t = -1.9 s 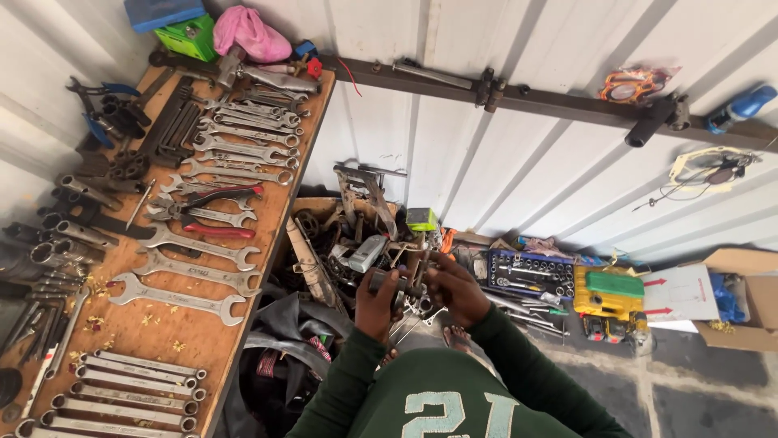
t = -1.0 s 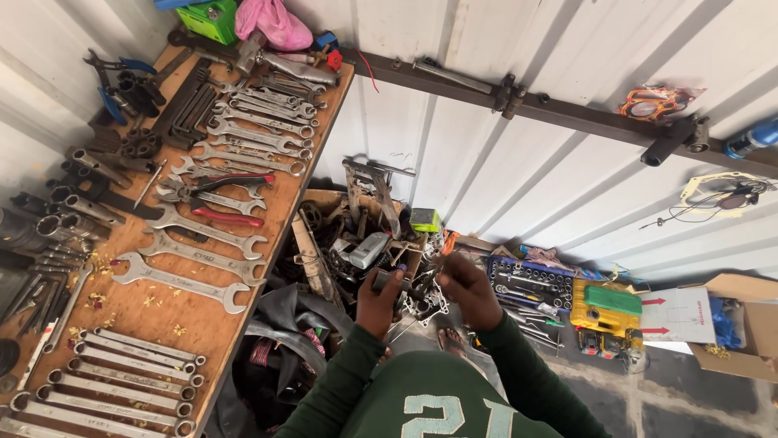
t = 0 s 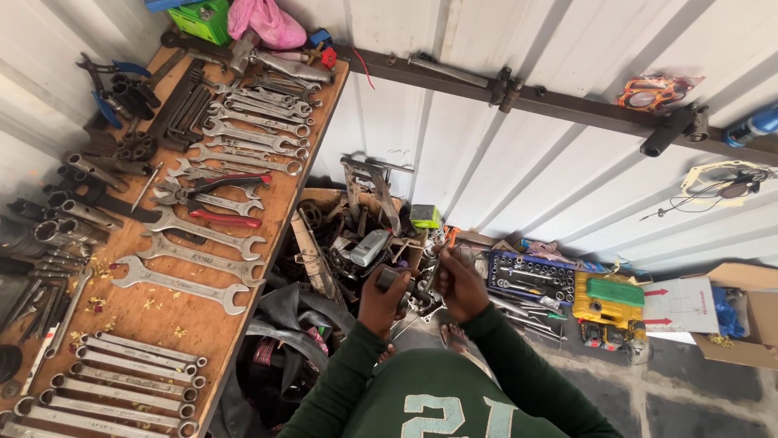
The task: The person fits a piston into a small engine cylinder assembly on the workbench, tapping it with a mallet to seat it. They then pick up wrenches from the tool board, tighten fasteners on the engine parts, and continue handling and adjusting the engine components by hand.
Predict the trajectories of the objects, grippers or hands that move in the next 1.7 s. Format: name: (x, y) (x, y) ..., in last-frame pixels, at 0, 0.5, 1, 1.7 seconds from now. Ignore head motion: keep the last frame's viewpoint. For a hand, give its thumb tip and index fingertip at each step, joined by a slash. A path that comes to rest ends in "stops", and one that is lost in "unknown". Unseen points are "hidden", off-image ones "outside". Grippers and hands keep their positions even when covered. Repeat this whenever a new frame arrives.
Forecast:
large silver open-end wrench: (436, 271) (404, 321) (432, 274) (435, 278)
left hand: (404, 276)/(408, 278) (387, 269)/(392, 273) (398, 278)/(397, 285) (399, 280)/(396, 271)
right hand: (443, 254)/(433, 252) (412, 334)/(401, 324) (439, 273)/(431, 263) (445, 269)/(432, 249)

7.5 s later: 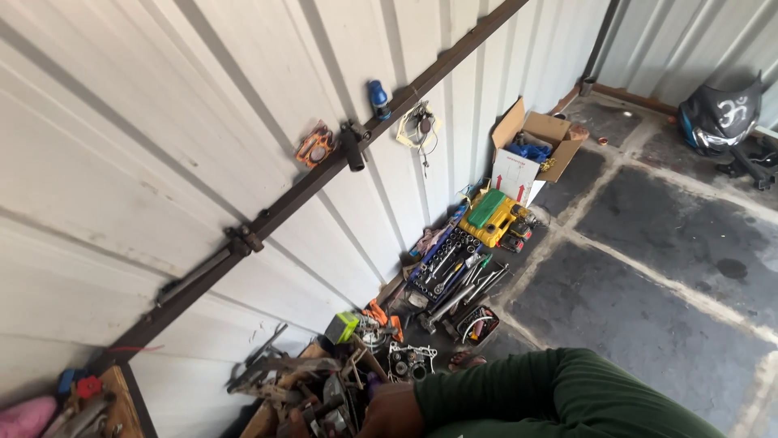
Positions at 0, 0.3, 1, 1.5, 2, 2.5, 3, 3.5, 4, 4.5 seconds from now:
dark metal cylindrical puller with threaded bolt: hidden (337, 402) (337, 384) (349, 392) (353, 388) (356, 399) (354, 391) (373, 402) (361, 415) (386, 403)
large silver open-end wrench: hidden hidden (386, 408) (393, 399) (379, 392) (389, 364) (394, 422) (410, 352) outside (349, 437)
right hand: outside (386, 431)/(359, 411) (397, 428)/(386, 433) (400, 394)/(377, 381) (381, 369)/(378, 368) (406, 380)/(387, 355) (409, 433)/(397, 436) (408, 333)/(392, 333) (440, 396)/(429, 399) (387, 344)/(364, 386)

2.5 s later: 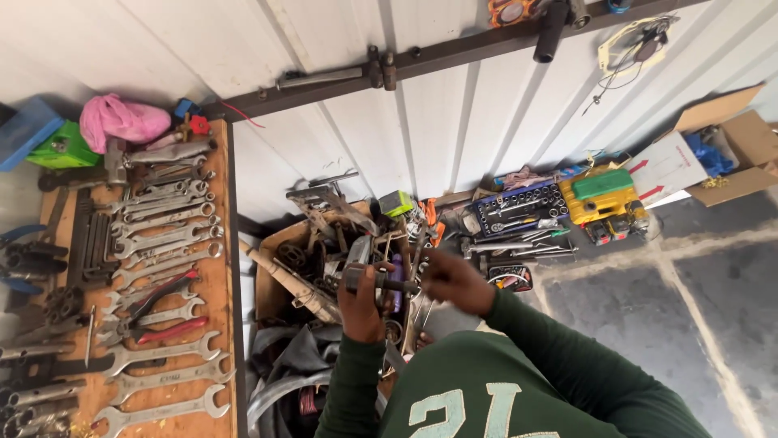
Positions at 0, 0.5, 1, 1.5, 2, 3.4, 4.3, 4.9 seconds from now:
dark metal cylindrical puller with threaded bolt: (374, 280) (374, 272) (393, 290) (390, 296) (415, 298) (402, 299) (389, 269) (372, 268)
large silver open-end wrench: (415, 266) (405, 315) (441, 267) (344, 308) (352, 307) (365, 304) (421, 298) (420, 245)
left hand: (366, 267)/(371, 270) (365, 260)/(374, 260) (395, 279)/(385, 277) (408, 281)/(380, 280) (433, 292)/(405, 287) (419, 296)/(392, 282) (393, 259)/(389, 258) (371, 255)/(371, 253)
right hand: (424, 288)/(416, 257) (415, 331)/(403, 328) (449, 249)/(432, 241) (446, 316)/(431, 313) (429, 248)/(387, 273) (429, 291)/(422, 280) (432, 314)/(414, 316) (426, 233)/(423, 228)

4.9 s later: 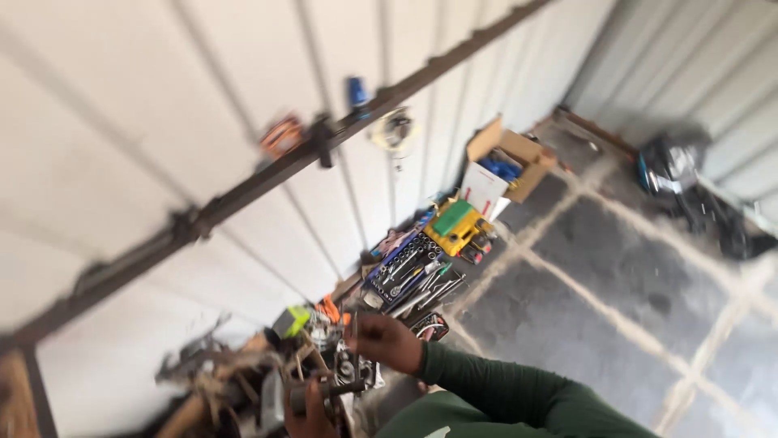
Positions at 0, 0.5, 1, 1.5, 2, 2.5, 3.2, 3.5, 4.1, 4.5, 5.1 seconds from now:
dark metal cylindrical puller with threaded bolt: (320, 393) (301, 375) (336, 366) (350, 348) (351, 349) (356, 358) (347, 358) (339, 364) (306, 375) (301, 357) (305, 378)
large silver open-end wrench: (355, 352) (364, 368) (375, 388) (392, 332) (388, 348) (395, 323) (391, 388) (381, 330) (353, 394) (361, 387) (356, 399)
left hand: (314, 380)/(314, 377) (309, 351)/(319, 349) (343, 366)/(322, 343) (331, 340)/(341, 339) (345, 340)/(352, 343) (338, 349)/(344, 351) (329, 349)/(346, 347) (321, 355)/(328, 354) (303, 349)/(307, 337) (284, 353)/(298, 347) (295, 366)/(293, 363)
right hand: (356, 338)/(352, 333) (358, 400)/(332, 383) (392, 384)/(379, 380) (401, 358)/(382, 348) (402, 342)/(391, 334) (409, 350)/(384, 329) (409, 410)/(390, 414) (395, 344)/(375, 330) (369, 414)/(353, 414) (364, 390)/(345, 375) (346, 363)/(339, 374)

